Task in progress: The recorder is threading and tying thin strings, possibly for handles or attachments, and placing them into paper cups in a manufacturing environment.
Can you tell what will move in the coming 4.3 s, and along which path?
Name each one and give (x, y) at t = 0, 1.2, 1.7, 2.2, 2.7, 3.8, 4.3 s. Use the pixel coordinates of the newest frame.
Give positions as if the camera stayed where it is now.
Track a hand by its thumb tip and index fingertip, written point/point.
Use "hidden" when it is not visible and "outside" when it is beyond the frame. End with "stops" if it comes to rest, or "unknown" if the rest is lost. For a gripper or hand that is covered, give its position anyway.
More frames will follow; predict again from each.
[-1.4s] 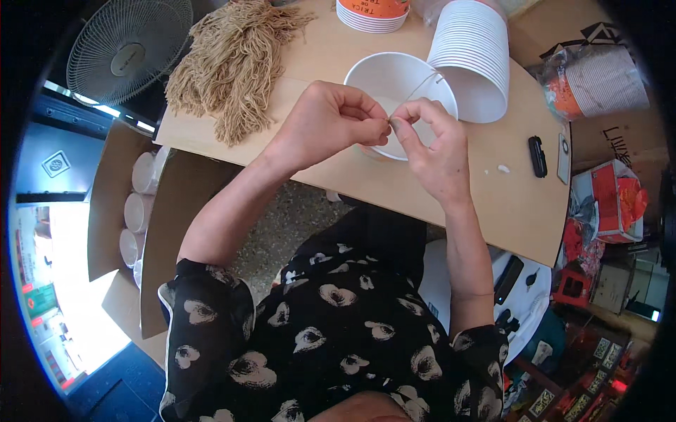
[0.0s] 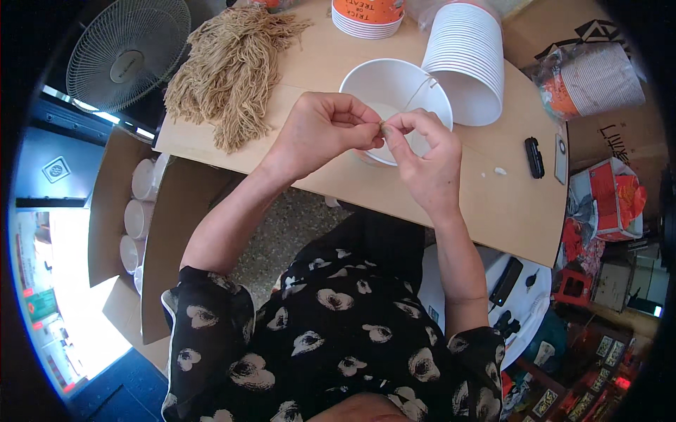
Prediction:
left hand: (376, 130)/(377, 124) (376, 132)/(378, 126) (376, 134)/(377, 128) (371, 131)/(375, 125) (368, 143)/(367, 135) (374, 138)/(373, 121) (377, 141)/(375, 123)
right hand: (391, 131)/(392, 128) (398, 128)/(393, 122) (392, 131)/(390, 125) (388, 132)/(384, 125) (383, 142)/(384, 137) (410, 131)/(415, 124) (409, 132)/(410, 131)

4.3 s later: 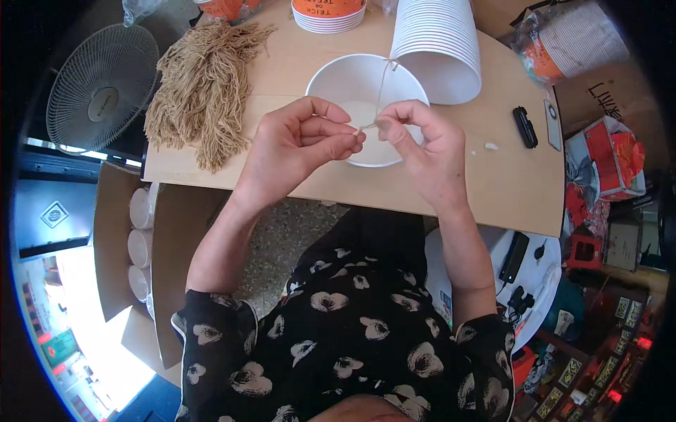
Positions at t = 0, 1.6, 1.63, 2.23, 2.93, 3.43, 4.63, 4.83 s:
thin tan string: (379, 100) (400, 99) (400, 99) (375, 132) (363, 123) (371, 130) (368, 119) (370, 116)
left hand: (349, 139)/(345, 120) (357, 141)/(359, 134) (357, 140)/(359, 135) (337, 113)/(348, 119) (349, 125)/(357, 121) (347, 123)/(355, 119) (351, 132)/(359, 123) (348, 130)/(354, 119)
right hand: (381, 124)/(382, 123) (398, 109)/(389, 107) (399, 109)/(391, 107) (393, 107)/(394, 80) (375, 126)/(381, 118) (390, 125)/(390, 129) (380, 104)/(380, 107) (383, 98)/(384, 106)

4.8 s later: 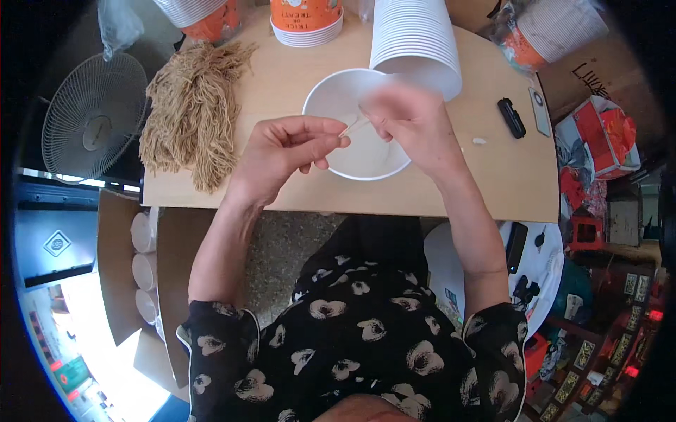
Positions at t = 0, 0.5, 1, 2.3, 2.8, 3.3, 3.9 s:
thin tan string: (354, 126) (348, 121) (350, 132) (366, 133) (365, 138) (356, 130) (350, 139)
left hand: (334, 142)/(339, 130) (335, 142)/(340, 137) (338, 139)/(343, 135) (351, 146)/(357, 141) (352, 145)/(355, 144) (347, 142)/(347, 125) (339, 147)/(341, 138)
right hand: (365, 107)/(367, 115) (360, 96)/(354, 92) (364, 127)/(358, 143) (379, 127)/(380, 126) (388, 131)/(389, 126) (363, 120)/(360, 125) (351, 128)/(355, 138)

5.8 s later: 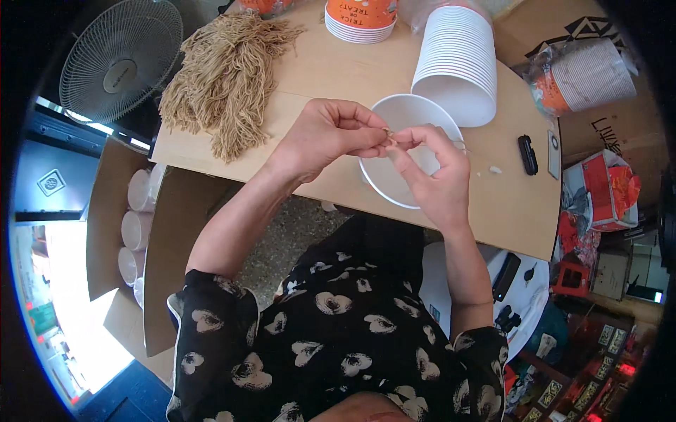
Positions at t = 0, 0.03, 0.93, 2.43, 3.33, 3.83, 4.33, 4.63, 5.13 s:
thin tan string: (391, 137) (391, 137) (396, 143) (394, 157) (392, 157) (398, 157) (404, 157) (410, 153) (412, 146)
left hand: (381, 135)/(384, 131) (381, 135)/(383, 130) (388, 144)/(389, 136) (385, 152)/(389, 144) (381, 156)/(382, 151) (385, 159)/(385, 153) (391, 161)/(392, 150) (392, 162)/(395, 139) (390, 149)/(400, 140)
right hand: (394, 149)/(399, 143) (394, 149)/(399, 143) (402, 138)/(399, 142) (398, 153)/(397, 142) (404, 154)/(398, 146) (420, 143)/(415, 142) (413, 151)/(409, 153) (423, 144)/(419, 146) (428, 153)/(419, 155)

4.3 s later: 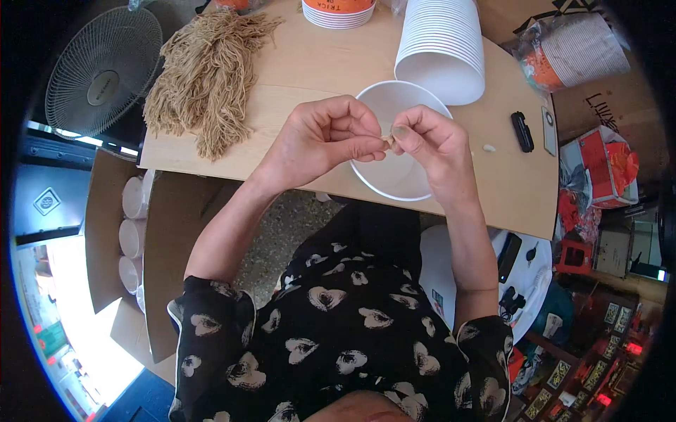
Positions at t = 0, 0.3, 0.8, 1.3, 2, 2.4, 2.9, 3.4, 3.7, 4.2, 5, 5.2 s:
orange Halloween paper bucket with white inside: (399, 142) (399, 142) (399, 142) (399, 142) (399, 142) (395, 118) outside outside outside outside outside outside
thin tan string: (389, 139) (395, 134) (397, 126) (403, 118) (426, 154) (442, 79) hidden hidden hidden hidden hidden hidden
left hand: (375, 144)/(375, 132) (376, 144)/(378, 121) (372, 132)/(384, 121) (376, 133)/(379, 132) (363, 162)/(368, 149) (346, 138)/(359, 129) outside outside outside (315, 20)/(310, 15) (402, 68)/(393, 62) (399, 68)/(392, 64)
right hand: (397, 132)/(394, 135) (408, 124)/(404, 126) (414, 133)/(405, 136) (437, 110)/(422, 112) (492, 154)/(485, 155) (399, 198)/(402, 179) outside outside outside outside (474, 84)/(484, 82) (478, 92)/(483, 93)

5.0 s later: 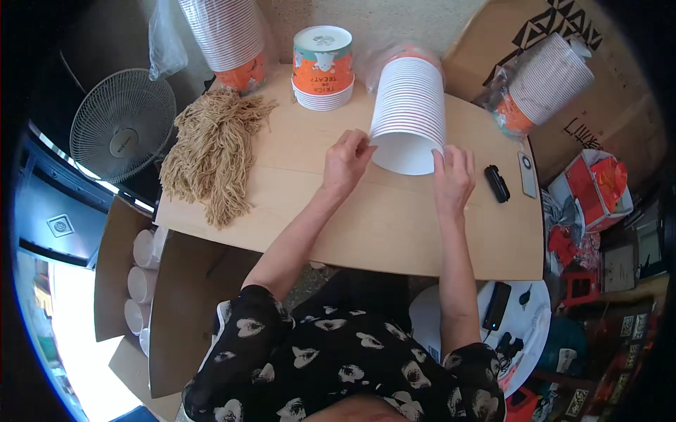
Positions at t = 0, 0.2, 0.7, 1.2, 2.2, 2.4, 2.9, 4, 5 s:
orange Halloween paper bucket with white inside: (406, 152) (408, 155) (405, 152) (422, 178) (348, 188) stops
thin tan string: hidden hidden hidden hidden hidden hidden hidden (387, 283) (373, 297)
left hand: (374, 147)/(366, 143) (372, 147)/(365, 145) (372, 148)/(369, 145) (348, 183)/(345, 175) (250, 205)/(248, 200) (254, 194)/(251, 190) (251, 198)/(250, 196) (344, 314)/(342, 311) (373, 287)/(378, 278)
right hand: (437, 152)/(446, 149) (443, 159)/(447, 158) (443, 157)/(446, 156) (467, 168)/(474, 174) (391, 216)/(383, 235) (352, 261)/(353, 268) (344, 273)/(348, 279) (431, 236)/(426, 226) (387, 286)/(384, 276)

